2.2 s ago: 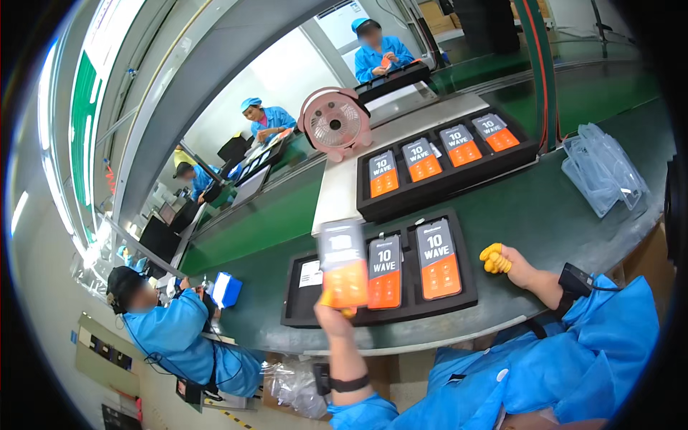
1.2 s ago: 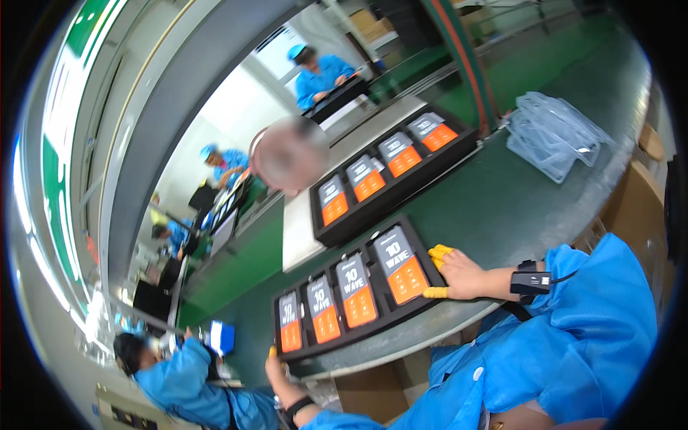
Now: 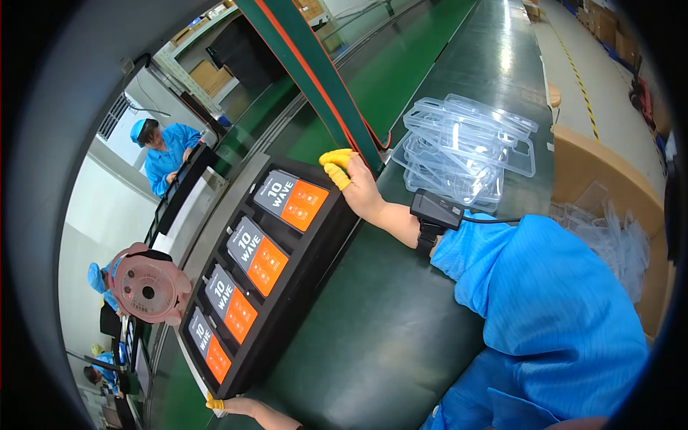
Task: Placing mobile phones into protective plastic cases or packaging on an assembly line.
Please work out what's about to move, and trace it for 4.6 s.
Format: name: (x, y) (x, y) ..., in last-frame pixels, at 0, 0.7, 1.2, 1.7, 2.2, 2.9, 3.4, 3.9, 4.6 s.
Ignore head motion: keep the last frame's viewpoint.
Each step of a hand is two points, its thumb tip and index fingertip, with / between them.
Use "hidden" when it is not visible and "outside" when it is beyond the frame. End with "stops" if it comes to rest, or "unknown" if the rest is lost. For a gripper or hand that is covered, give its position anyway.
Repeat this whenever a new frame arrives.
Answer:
black foam tray of face-up phones: (256, 275) (264, 258) stops
bunch of clear phone cases: hidden hidden hidden hidden hidden (558, 252) (558, 252) (548, 261) (547, 262)
left hand: (207, 402)/(209, 388) (253, 389)/(260, 376) (416, 290)/(403, 288) (439, 218)/(396, 215) (412, 271)/(396, 256) (418, 260)/(413, 250) (418, 257)/(415, 249) (416, 256)/(417, 247) (416, 252)/(417, 245)
right hand: (330, 172)/(326, 164) (443, 304)/(437, 281) (490, 109)/(492, 97) (470, 129)/(468, 125) (559, 232)/(560, 200) (537, 302)/(534, 284) (539, 300)/(543, 273) (535, 300)/(533, 294) (536, 296)/(532, 295)

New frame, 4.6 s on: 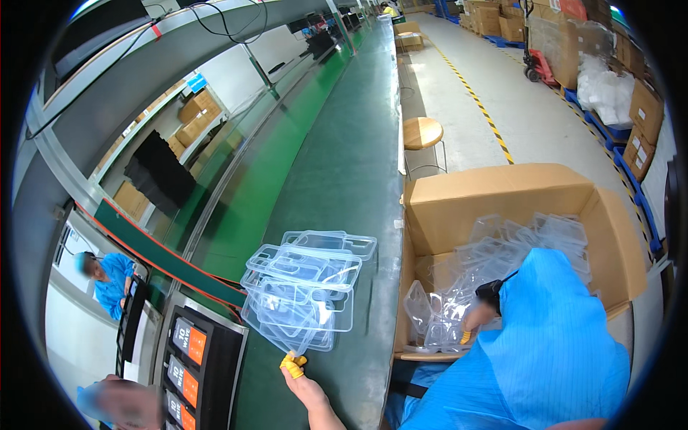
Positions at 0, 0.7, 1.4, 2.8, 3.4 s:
bunch of clear phone cases: (454, 312) (426, 180) (300, 245) (313, 233) (313, 233)
clear phone case: hidden hidden hidden (280, 393) (270, 336)
left hand: (286, 363)/(293, 353) (291, 359)/(297, 352) (293, 357)/(299, 349) (267, 414)/(262, 412) (287, 355)/(277, 359)
right hand: (463, 338)/(462, 336) (406, 199)/(408, 198) (310, 240)/(305, 241) (376, 274)/(374, 263) (367, 279)/(367, 266)

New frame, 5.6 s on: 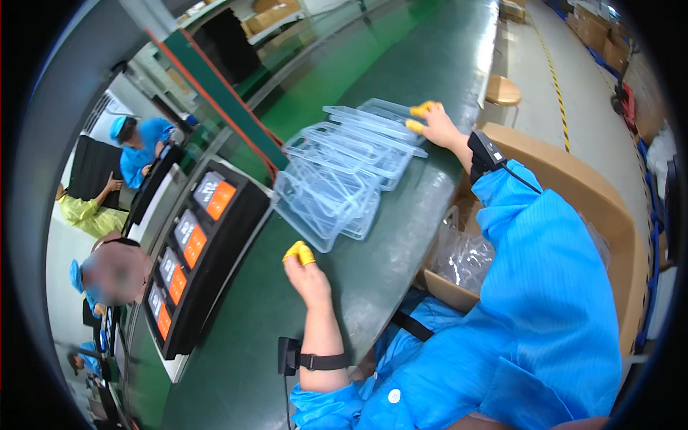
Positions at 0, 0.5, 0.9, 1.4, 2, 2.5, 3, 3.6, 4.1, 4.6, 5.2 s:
bunch of clear phone cases: hidden hidden hidden hidden hidden hidden (461, 262) (455, 256) (473, 204) (394, 88) (355, 106)
left hand: (301, 249)/(297, 245) (288, 256)/(293, 250) (288, 263)/(292, 252) (292, 259)/(298, 253) (305, 253)/(306, 250) (311, 253)/(310, 250) (313, 250)/(311, 247) (299, 247)/(302, 247) (300, 248)/(304, 247) (304, 252)/(307, 249) (307, 254)/(311, 250)
right hand: (410, 121)/(413, 110) (472, 236)/(478, 217) (464, 259)/(462, 238) (460, 254)/(458, 241) (470, 256)/(468, 244) (472, 256)/(471, 246) (476, 258)/(475, 249) (478, 261)/(476, 246) (502, 212)/(495, 182) (390, 99)/(368, 96) (335, 105)/(325, 92)

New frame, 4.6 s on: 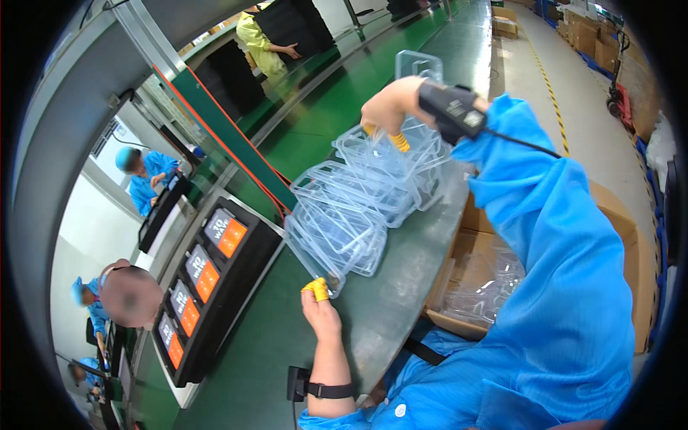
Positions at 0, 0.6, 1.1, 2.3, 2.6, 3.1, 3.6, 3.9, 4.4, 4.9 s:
bunch of clear phone cases: (406, 134) (369, 149) (389, 142) (403, 146) (403, 146) (403, 146) (403, 146) (403, 146) (398, 136) (392, 125)
clear phone case: hidden hidden (446, 155) (446, 155) (452, 168) (478, 173) (432, 190) (391, 159) hidden hidden
right hand: (401, 137)/(379, 134) (347, 142)/(337, 129) (402, 140)/(384, 122) (416, 144)/(402, 113) (448, 202)/(464, 164) (502, 200)/(506, 177) (434, 190)/(433, 144) (401, 184)/(409, 146) (406, 150)/(439, 134) (402, 166)/(417, 123)

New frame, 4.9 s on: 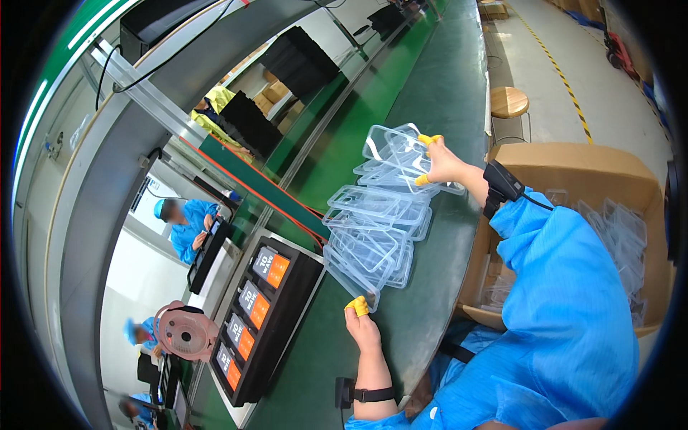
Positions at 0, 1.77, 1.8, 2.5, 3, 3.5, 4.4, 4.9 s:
bunch of clear phone cases: (396, 150) (387, 166) (387, 166) (387, 166) (379, 158) (338, 132) (361, 190) (367, 216)
left hand: (356, 302)/(361, 299) (400, 303)/(389, 298) (395, 303)/(388, 299) (381, 304)/(390, 302) (383, 304)/(393, 303) (381, 303)/(391, 301) (381, 301)/(388, 299) (378, 311)/(382, 307)
right hand: (417, 182)/(424, 139) (340, 214)/(332, 199) (341, 204)/(334, 190) (407, 143)/(423, 140) (411, 140)/(422, 136) (367, 111)/(361, 98) (362, 179)/(352, 163) (363, 216)/(345, 214)

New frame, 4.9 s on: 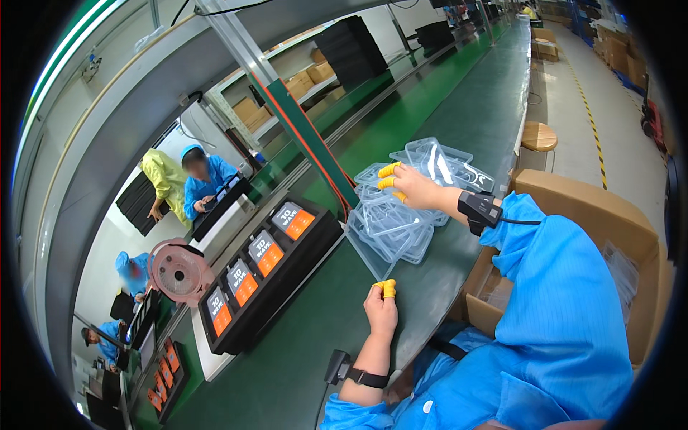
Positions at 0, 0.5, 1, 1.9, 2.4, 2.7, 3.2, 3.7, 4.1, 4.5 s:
clear phone case: hidden hidden (489, 218) (372, 337) (380, 346) stops
black foam tray of orange phones: (167, 378) (167, 378) (167, 378) (167, 378) (172, 368) (173, 369) (191, 386) (245, 413) (272, 407) (267, 404)
left hand: (385, 285)/(389, 283) (321, 309)/(329, 309) (318, 314)/(326, 312) (216, 399)/(216, 400) (203, 369)/(189, 364) (195, 367)/(187, 365) (224, 424)/(213, 415) outside (334, 411)/(320, 407) (307, 405)/(294, 406)
right hand: (395, 191)/(381, 184) (383, 204)/(372, 192) (476, 252)/(475, 236) (339, 389)/(339, 376) (361, 400)/(357, 392) (357, 401)/(353, 393) (346, 404)/(352, 392) (331, 396)/(325, 384) (373, 333)/(368, 329) (378, 335)/(372, 329)

